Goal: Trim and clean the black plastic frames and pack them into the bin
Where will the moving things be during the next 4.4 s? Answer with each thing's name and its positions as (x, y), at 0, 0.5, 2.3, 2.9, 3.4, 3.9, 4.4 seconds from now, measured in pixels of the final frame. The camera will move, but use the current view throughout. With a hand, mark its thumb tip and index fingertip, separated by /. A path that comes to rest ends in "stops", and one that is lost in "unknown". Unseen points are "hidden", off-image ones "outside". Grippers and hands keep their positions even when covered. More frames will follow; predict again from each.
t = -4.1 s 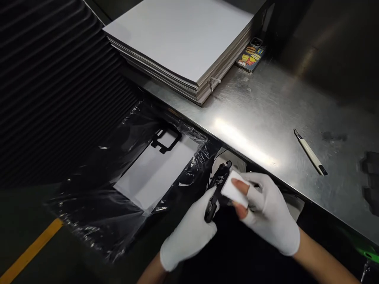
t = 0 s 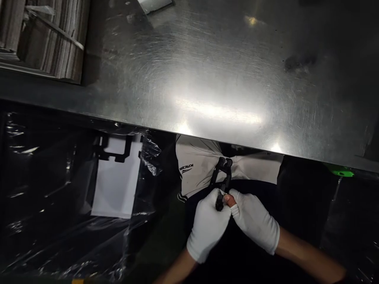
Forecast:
black plastic frame: (221, 181) (210, 186) (165, 107) (253, 83) (259, 84) (229, 112) (209, 145)
slim metal utility knife: (232, 200) (237, 214) (308, 122) (244, 123) (247, 121) (282, 100) (282, 100)
left hand: (228, 202)/(223, 208) (223, 204)/(215, 200) (197, 148)/(206, 137) (257, 118)/(244, 123) (265, 124)/(253, 125) unknown
right hand: (225, 196)/(229, 209) (232, 211)/(238, 224) (290, 126)/(284, 120) (251, 123)/(241, 121) (257, 121)/(246, 123) (286, 90)/(252, 79) (260, 105)/(212, 125)

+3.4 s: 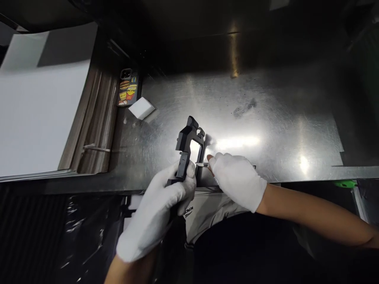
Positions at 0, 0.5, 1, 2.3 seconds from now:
black plastic frame: (189, 158) (163, 190) (159, 212) (165, 203)
slim metal utility knife: (214, 166) (232, 145) stops
left hand: (198, 184)/(193, 185) (128, 248)/(136, 234) outside/(126, 271) (195, 213)/(187, 211)
right hand: (221, 165)/(218, 165) (211, 154)/(197, 145) (201, 165)/(176, 186) (185, 210)/(188, 213)

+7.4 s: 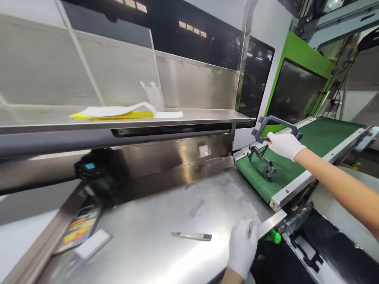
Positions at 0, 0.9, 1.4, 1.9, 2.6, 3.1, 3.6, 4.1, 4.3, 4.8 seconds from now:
black plastic frame: (261, 162) hidden hidden outside outside outside outside outside outside outside
black plastic frame: (276, 130) (230, 205) stops
slim metal utility knife: (192, 236) (192, 236) (192, 236) (192, 236) outside outside outside outside outside outside
thin black plastic sprue: (261, 148) (294, 181) (325, 211) hidden hidden hidden hidden hidden hidden hidden
right hand: (266, 142)/(270, 141) (221, 206)/(220, 204) (317, 203)/(309, 211) (272, 222)/(272, 225) outside outside outside outside outside outside

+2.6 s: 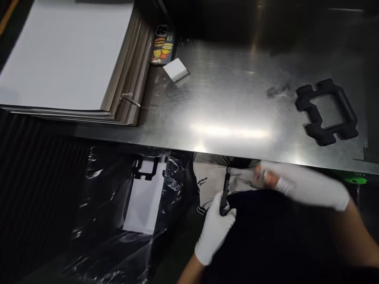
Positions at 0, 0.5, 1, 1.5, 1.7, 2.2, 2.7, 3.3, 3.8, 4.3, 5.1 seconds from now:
black plastic frame: (226, 191) (236, 187) (237, 188) (235, 187) (233, 186) (217, 180) (218, 188) (217, 194) (219, 194) (214, 195) (198, 199)
slim metal utility knife: (269, 177) (246, 205) (245, 203) (247, 203) (258, 185) (242, 183) (247, 197) (245, 209) (245, 207) (271, 189) (273, 183)
left hand: (234, 209)/(228, 192) (242, 203)/(241, 200) (243, 202)/(240, 204) (242, 202)/(241, 200) (238, 198)/(241, 191) (212, 190)/(212, 196) (235, 204)/(229, 195) (236, 205)/(228, 198) (236, 204)/(227, 210) unknown
right hand: (257, 174)/(257, 184) (239, 200)/(236, 204) (240, 200)/(241, 208) (242, 201)/(244, 211) (252, 187)/(253, 185) (233, 184)/(234, 184) (242, 194)/(247, 205) (240, 205)/(243, 209) (241, 203)/(245, 213) (266, 188)/(269, 202) (268, 183)/(271, 193)

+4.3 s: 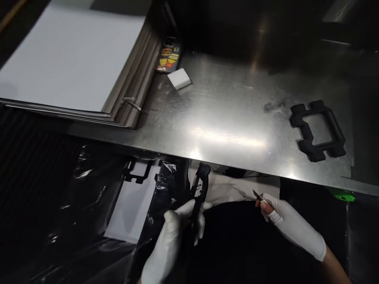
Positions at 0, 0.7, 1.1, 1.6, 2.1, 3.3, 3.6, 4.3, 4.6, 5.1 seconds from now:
black plastic frame: (207, 205) (191, 211) (220, 138) (232, 129) (235, 129) (190, 167) (125, 202) (189, 194) (188, 198) (189, 205)
slim metal utility knife: (264, 203) (266, 197) (251, 150) (237, 152) hidden (262, 137) stops
white sponge block: (179, 79) (179, 79) (179, 79) (179, 79) (179, 79) (179, 79) (179, 79) (198, 173) (194, 180) (192, 191)
right hand: (259, 201)/(261, 216) (261, 198)/(263, 208) (254, 150)/(250, 150) (239, 159)/(238, 152) unknown

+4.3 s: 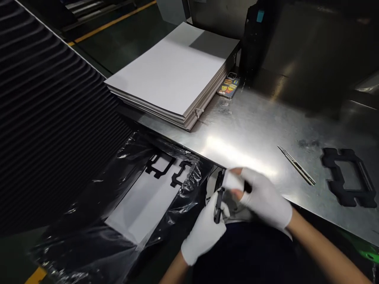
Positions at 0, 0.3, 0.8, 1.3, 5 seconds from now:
black plastic frame: (220, 199) (218, 203) (216, 210) (216, 207) hidden
black plastic frame: (349, 177) (349, 177) (349, 177) (349, 177) (342, 173)
white sponge block: (233, 181) (227, 187) (223, 197) (217, 210) (220, 100)
left hand: (222, 221)/(228, 204) (218, 230)/(226, 214) (215, 237)/(223, 218) (213, 238)/(222, 220) unknown
right hand: (234, 177)/(229, 165) (227, 198)/(220, 190) (225, 202)/(221, 198) (222, 208)/(216, 198) (326, 178)/(335, 169)

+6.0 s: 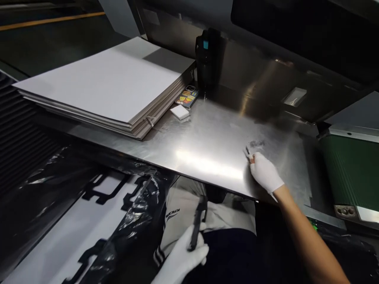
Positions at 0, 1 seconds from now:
black plastic frame: (199, 221) (217, 222)
slim metal utility knife: (250, 159) (222, 247)
left hand: (207, 244)/(205, 244) (220, 246)/(217, 250)
right hand: (254, 159)/(254, 162) (217, 241)/(220, 256)

